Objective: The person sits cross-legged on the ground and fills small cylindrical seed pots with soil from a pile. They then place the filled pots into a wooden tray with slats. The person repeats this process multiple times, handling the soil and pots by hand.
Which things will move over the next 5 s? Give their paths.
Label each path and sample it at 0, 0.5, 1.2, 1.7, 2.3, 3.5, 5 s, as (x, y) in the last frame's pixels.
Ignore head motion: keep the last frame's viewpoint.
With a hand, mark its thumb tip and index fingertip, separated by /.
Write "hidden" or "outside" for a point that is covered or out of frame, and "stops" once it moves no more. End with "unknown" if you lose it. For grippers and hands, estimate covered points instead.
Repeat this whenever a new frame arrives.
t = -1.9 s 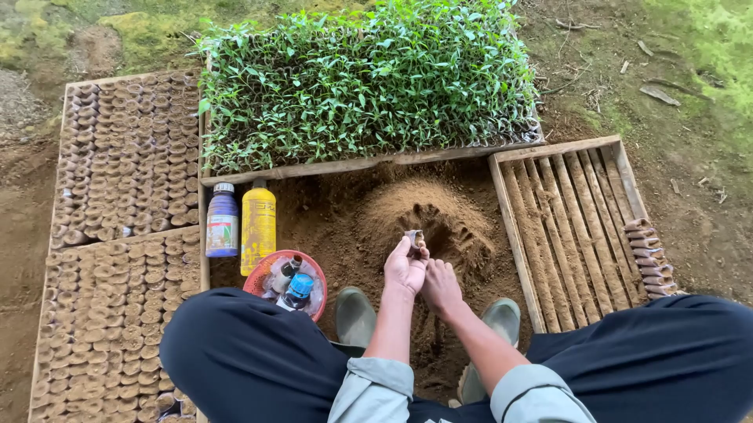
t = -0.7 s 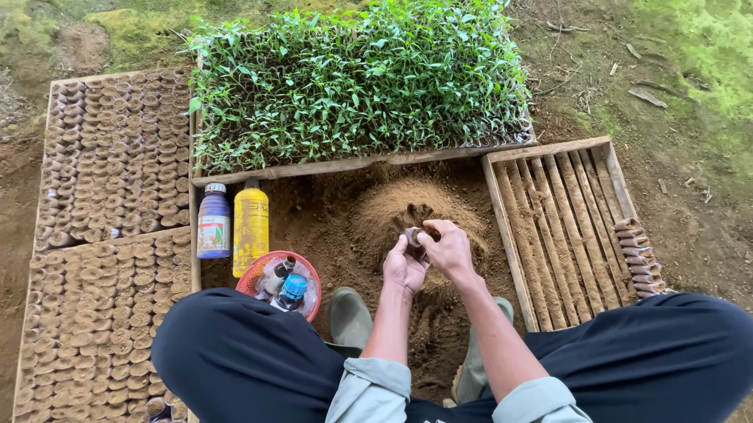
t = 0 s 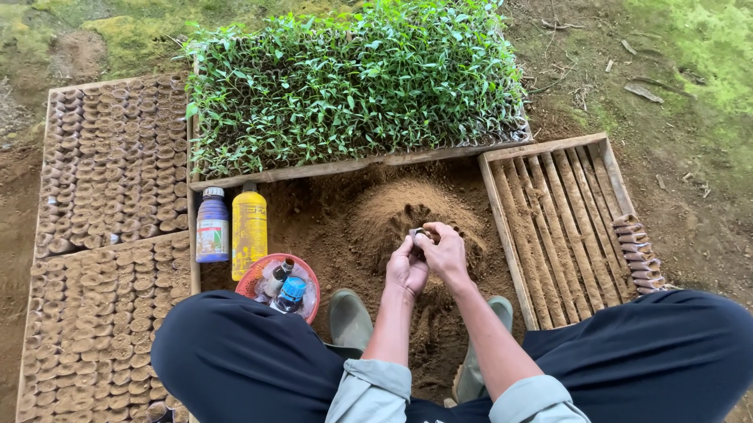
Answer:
small plastic seed pot: (419, 237) (411, 240) (408, 240) (412, 240) (405, 243) (420, 245) (476, 243)
left hand: (407, 234)/(415, 232) (397, 237)/(408, 236) (394, 235)/(405, 237) (399, 234)/(408, 235) (393, 238)/(402, 241) (406, 233)/(414, 238) (455, 232)/(464, 240)
right hand: (419, 239)/(424, 229) (432, 243)/(435, 237) (429, 244)/(431, 235) (420, 234)/(414, 226) (427, 264)/(429, 255) (429, 233)/(428, 227) (469, 239)/(464, 235)

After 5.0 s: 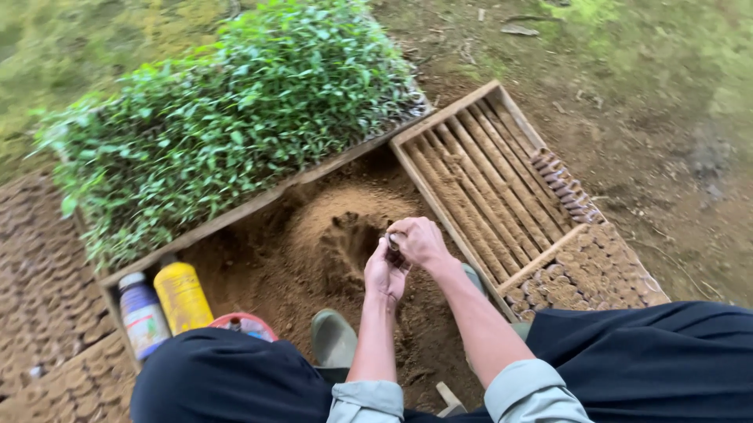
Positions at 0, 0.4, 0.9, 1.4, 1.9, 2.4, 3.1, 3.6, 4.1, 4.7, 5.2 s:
small plastic seed pot: (394, 247) (432, 224) (528, 153) (523, 154) (528, 151) (513, 155) stops
small plastic seed pot: hidden hidden hidden hidden hidden hidden hidden hidden hidden (218, 335) (299, 279)
left hand: (380, 235)/(392, 239) (420, 218)/(427, 223) (493, 175)/(491, 176) (520, 138)/(516, 143) (505, 139)/(494, 142) (370, 239)/(368, 230) (348, 268)/(338, 264) (262, 314)/(261, 308) (192, 382)/(199, 374) (219, 347)/(222, 341) (299, 287)/(300, 291)
right hand: (394, 238)/(389, 235) (434, 216)/(430, 214) (530, 150)/(527, 147) (528, 149)/(525, 150) (531, 148)/(533, 147) (381, 226)/(379, 227) (349, 235)/(360, 248) (301, 252)/(316, 256) (286, 272)/(287, 274) (285, 295)/(285, 295) (300, 274)/(302, 274)

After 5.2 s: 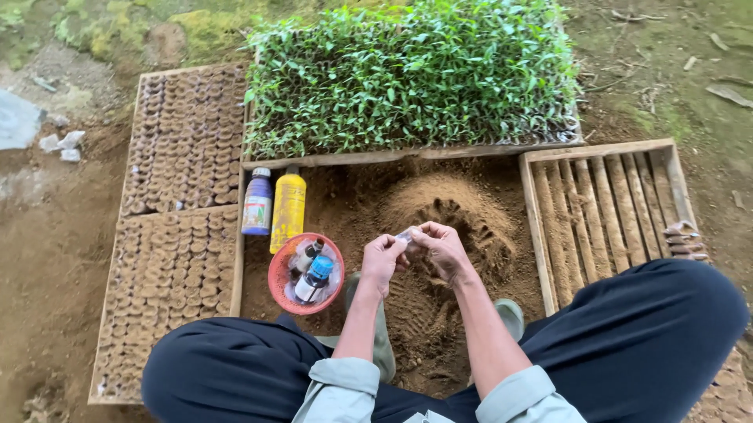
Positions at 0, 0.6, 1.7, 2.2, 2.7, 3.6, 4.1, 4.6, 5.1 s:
small plastic seed pot: (407, 235) (445, 220) (453, 218) (451, 221) (449, 230) stops
left hand: (403, 242)/(402, 246) (440, 222)/(440, 219) (434, 219)/(436, 228) (459, 235)/(445, 230) (439, 233)/(436, 217) (444, 232)/(441, 235) stops
right hand: (411, 231)/(412, 232) (453, 218)/(451, 225) (463, 220)/(461, 222) (463, 221)/(460, 227) (455, 231)/(454, 236) (452, 240)/(450, 230) (454, 237)/(454, 231) stops

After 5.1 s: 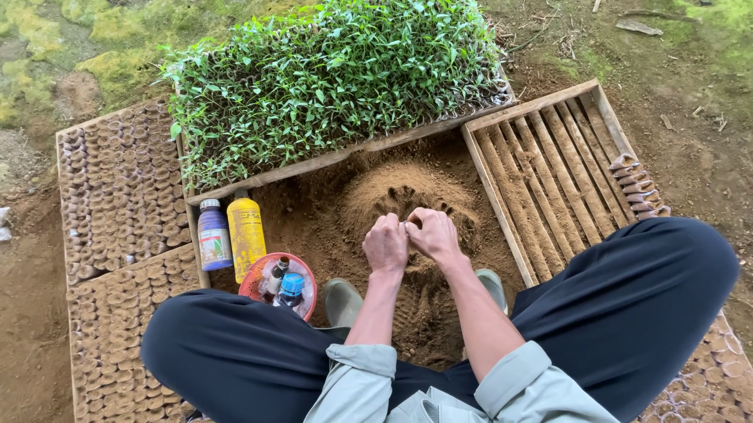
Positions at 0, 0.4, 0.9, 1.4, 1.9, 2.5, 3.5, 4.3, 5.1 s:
small plastic seed pot: (406, 226) (406, 224) (406, 221) (404, 232) (401, 232) (394, 234) (385, 230) stops
left hand: (401, 225)/(397, 231) (403, 227)/(399, 231) (382, 220)/(392, 215) (390, 217)/(398, 218) (388, 218)/(392, 222) (379, 221)/(383, 225) (369, 218)/(375, 222) (375, 216)/(379, 221) (373, 218)/(384, 215)
right hand: (409, 227)/(409, 227) (412, 230)/(408, 232) (414, 226)/(415, 225) (412, 235)/(416, 235) (409, 228)/(414, 225) (415, 219)/(420, 211) (404, 216)/(405, 210) (399, 228)/(387, 218) (412, 261)/(410, 241)

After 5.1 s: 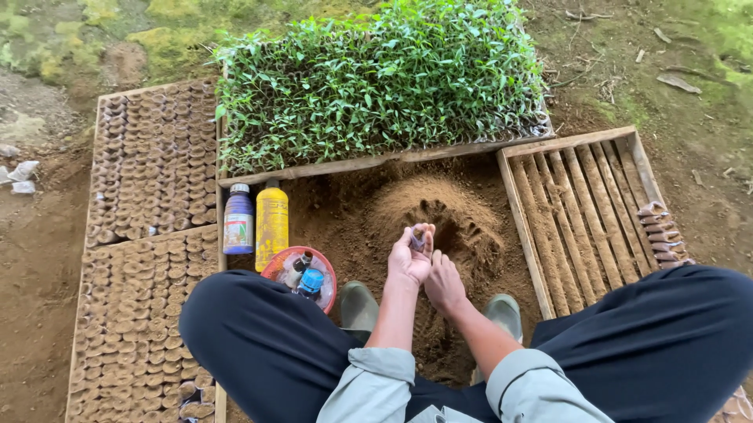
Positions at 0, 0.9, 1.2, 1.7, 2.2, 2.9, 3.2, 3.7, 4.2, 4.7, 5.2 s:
left hand: (406, 227)/(418, 226) (407, 226)/(421, 226) (410, 227)/(421, 227) (410, 227)/(422, 226) (421, 229)/(427, 233) (411, 224)/(425, 224) (412, 226)/(425, 223) (408, 227)/(423, 225) (414, 227)/(425, 228) stops
right hand: (433, 276)/(434, 255) (441, 224)/(436, 218) (439, 234)/(428, 225) (440, 229)/(431, 220) (434, 233)/(432, 232) (434, 277)/(438, 265) (435, 264)/(432, 264) (454, 223)/(452, 217) (441, 225)/(435, 218) (438, 232)/(424, 228) (431, 241)/(435, 240)

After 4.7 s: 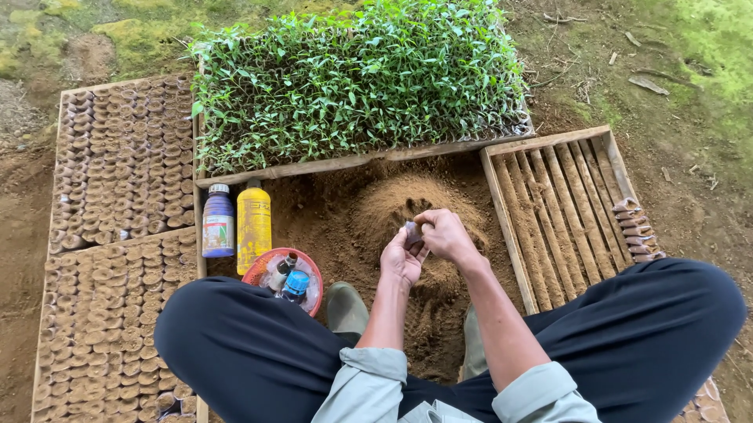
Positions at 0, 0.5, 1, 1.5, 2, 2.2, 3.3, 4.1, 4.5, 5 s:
right hand: (424, 230)/(409, 226) (416, 239)/(420, 238) (414, 230)/(417, 227) (416, 279)/(416, 253) (426, 253)/(425, 249) (435, 229)/(436, 225) (416, 232)/(408, 224) (416, 232)/(416, 220) (414, 240)/(418, 220) (425, 226)/(423, 223)

